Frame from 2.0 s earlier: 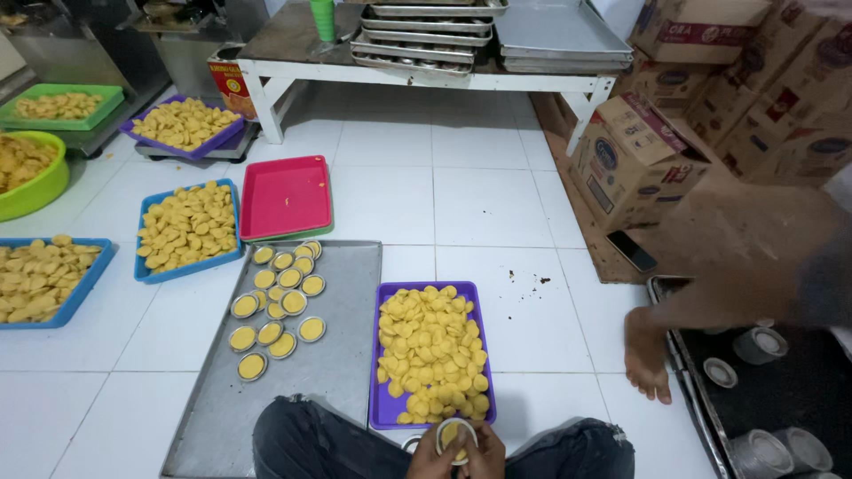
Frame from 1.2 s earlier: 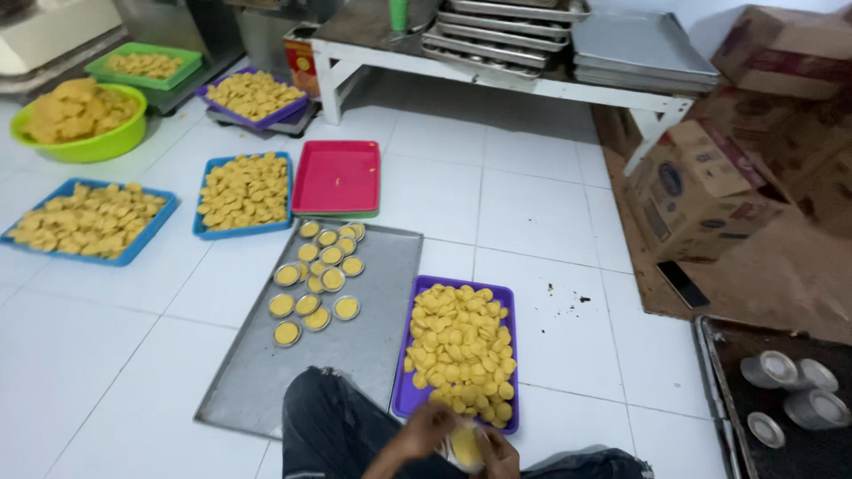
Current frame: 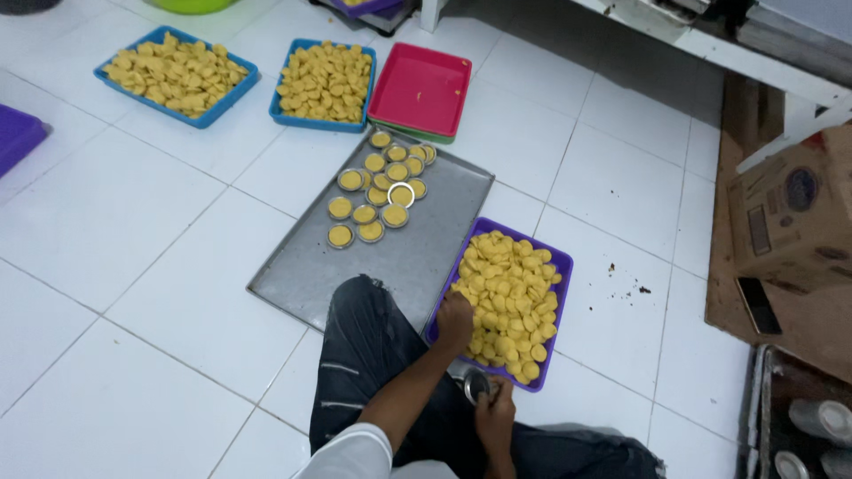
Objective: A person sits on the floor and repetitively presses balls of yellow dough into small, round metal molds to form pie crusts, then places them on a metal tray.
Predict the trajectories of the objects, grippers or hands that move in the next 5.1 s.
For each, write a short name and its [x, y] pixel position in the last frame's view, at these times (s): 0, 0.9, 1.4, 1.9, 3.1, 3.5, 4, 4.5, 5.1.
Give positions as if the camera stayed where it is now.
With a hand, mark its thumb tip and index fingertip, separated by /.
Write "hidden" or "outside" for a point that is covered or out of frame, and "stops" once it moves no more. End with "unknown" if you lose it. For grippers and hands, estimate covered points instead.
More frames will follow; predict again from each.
small round metal mold: [477, 387] [487, 399] hidden hidden [494, 384] [503, 380] [500, 385] [478, 355] [393, 202]
left hand: [471, 304]/[464, 303] [487, 328]/[487, 321] unknown

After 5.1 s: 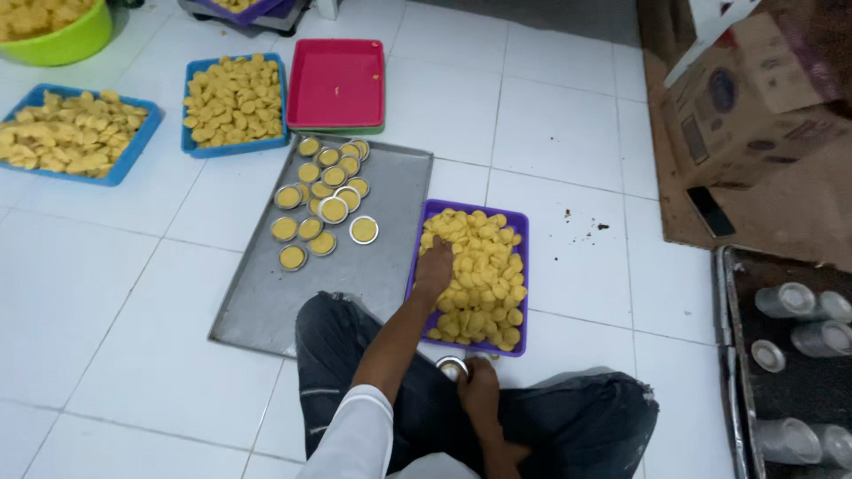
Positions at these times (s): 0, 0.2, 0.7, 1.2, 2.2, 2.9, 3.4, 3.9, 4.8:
small round metal mold: [451, 369] [458, 370] [490, 358] [497, 349] [347, 263] [363, 219] stops
small round metal mold: hidden hidden hidden hidden hidden [472, 371] [483, 360] [488, 360] [470, 351]
left hand: [447, 263]/[451, 243] [459, 262]/[452, 251] [504, 362]/[481, 351] [502, 360]/[507, 359] [447, 336]/[457, 322] [438, 256]/[425, 241] [477, 344]/[479, 340] [497, 357]/[490, 375] [463, 349]/[461, 347]
right hand: [461, 373]/[462, 365] [466, 372]/[467, 368] [514, 359]/[506, 357] [503, 356]/[504, 345] [460, 373]/[469, 366] [473, 373]/[474, 371] [500, 366]/[494, 358] [501, 363]/[496, 359] [488, 350]/[484, 350]

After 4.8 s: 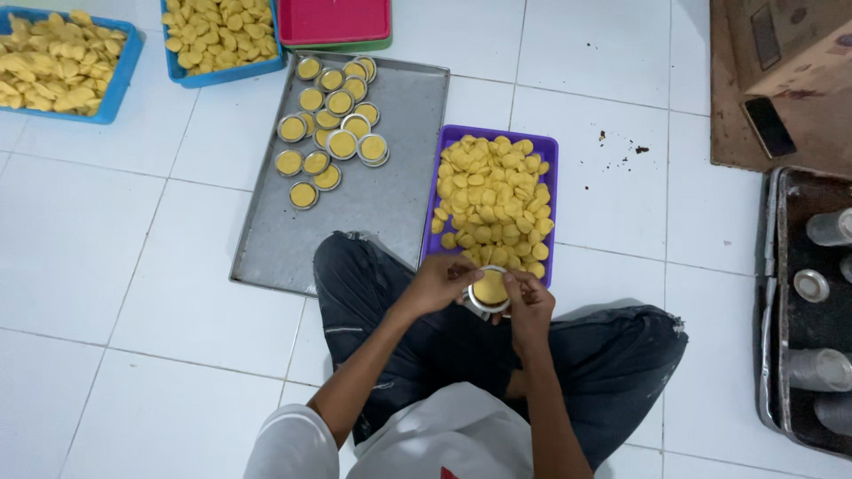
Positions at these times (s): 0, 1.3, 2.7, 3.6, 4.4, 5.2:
purple plastic tray of dough pieces: [491, 206] [491, 206] [490, 207] [523, 209] [511, 215] [511, 205]
small round metal mold: [490, 287] [316, 184] stops
small round metal mold: [485, 305] [505, 294] [505, 302] stops
left hand: [482, 285]/[481, 282] [434, 186]/[438, 186] [435, 169]/[436, 171] [436, 195]/[439, 194] [451, 168]/[457, 169] [447, 163]/[455, 162]
right hand: [508, 284]/[504, 284] [492, 301]/[504, 302] [521, 270]/[516, 279] [575, 271]/[570, 276] [548, 277]/[547, 291] [437, 183]/[435, 174]

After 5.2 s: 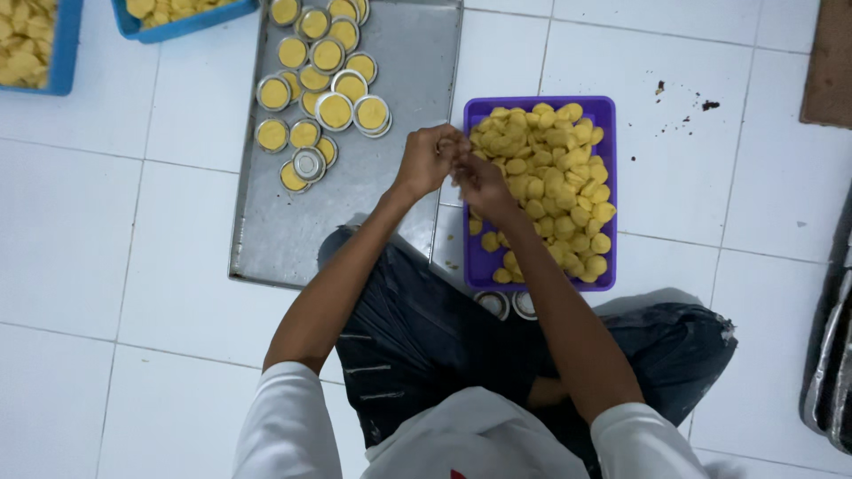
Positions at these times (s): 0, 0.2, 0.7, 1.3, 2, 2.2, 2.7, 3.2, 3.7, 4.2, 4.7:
left hand: [463, 141]/[474, 140] [457, 142]/[468, 136] [474, 190]/[470, 179] [494, 222]/[483, 194] [488, 178]/[485, 171] [491, 176]/[491, 165] [498, 200]/[496, 172] [486, 177]/[491, 172] [462, 149]/[470, 153] [467, 145]/[470, 152] [466, 142]/[473, 152]
right hand: [451, 166]/[448, 154] [460, 171]/[454, 167] [509, 147]/[493, 153] [508, 154]/[493, 161] [516, 152]/[500, 166] [510, 153]/[493, 159] [514, 164]/[495, 166] [510, 157]/[492, 158] [495, 164]/[486, 160] [479, 188]/[473, 175] [487, 172]/[474, 149]

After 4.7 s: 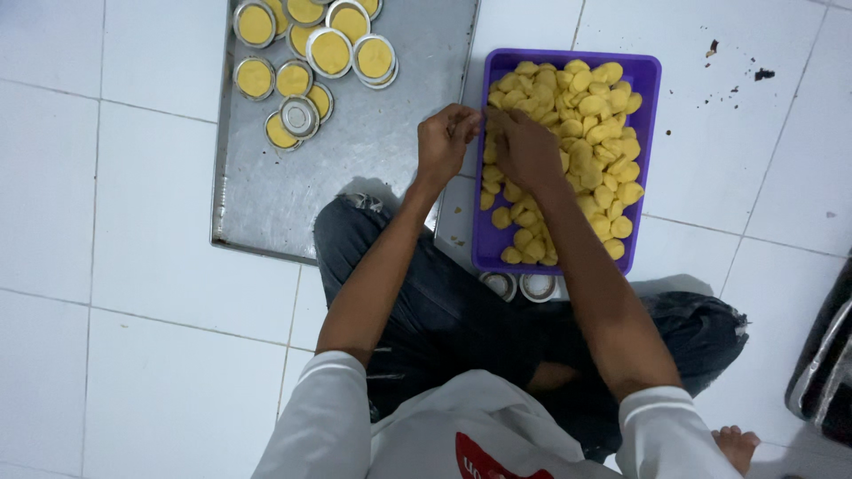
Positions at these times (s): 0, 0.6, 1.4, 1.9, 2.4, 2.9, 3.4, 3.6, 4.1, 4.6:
yellow dough piece: hidden hidden hidden hidden hidden [529, 161] [545, 155] [556, 135] [600, 119] [685, 100]
left hand: [481, 108]/[488, 120] [481, 108]/[486, 120] [487, 111]/[491, 121] [486, 112]/[490, 120] [487, 112]/[491, 120] [480, 117]/[490, 124] [515, 113]/[520, 119] [524, 95]/[533, 98] [617, 73]/[627, 84] [734, 35]/[740, 53]
right hand: [500, 142]/[486, 114] [497, 144]/[498, 130] [485, 159]/[497, 159] [490, 154]/[490, 140] [501, 167]/[513, 163] [519, 179]/[517, 159] [541, 173]/[554, 155] [554, 157]/[570, 142] [599, 140]/[615, 130] [680, 127]/[706, 114]

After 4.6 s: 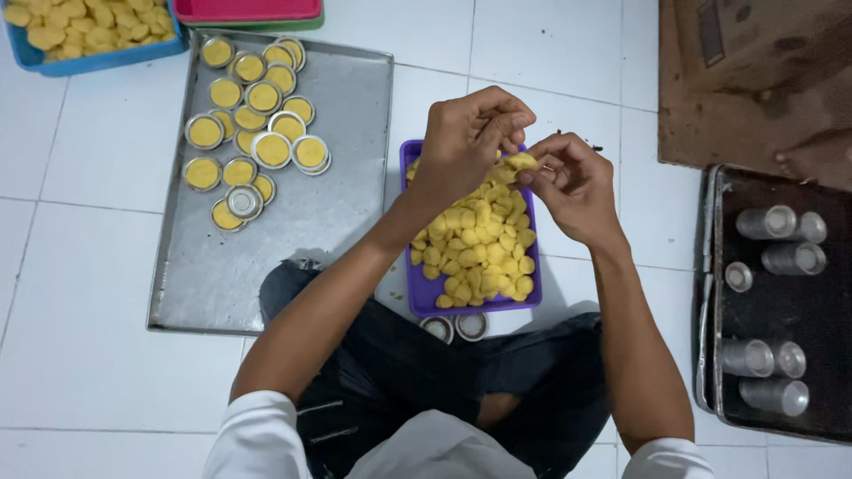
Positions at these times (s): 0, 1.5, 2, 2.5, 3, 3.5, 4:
yellow dough piece: [520, 162] [586, 174] [727, 149] [461, 267] [446, 252] hidden hidden
left hand: [524, 122]/[532, 131] [453, 193]/[440, 224] [459, 171]/[446, 198] [502, 73]/[470, 100] outside unknown
right hand: [523, 179]/[534, 169] [594, 191]/[594, 181] [725, 171]/[728, 163] [456, 275]/[463, 262] [435, 259]/[442, 243] [833, 121]/outside outside

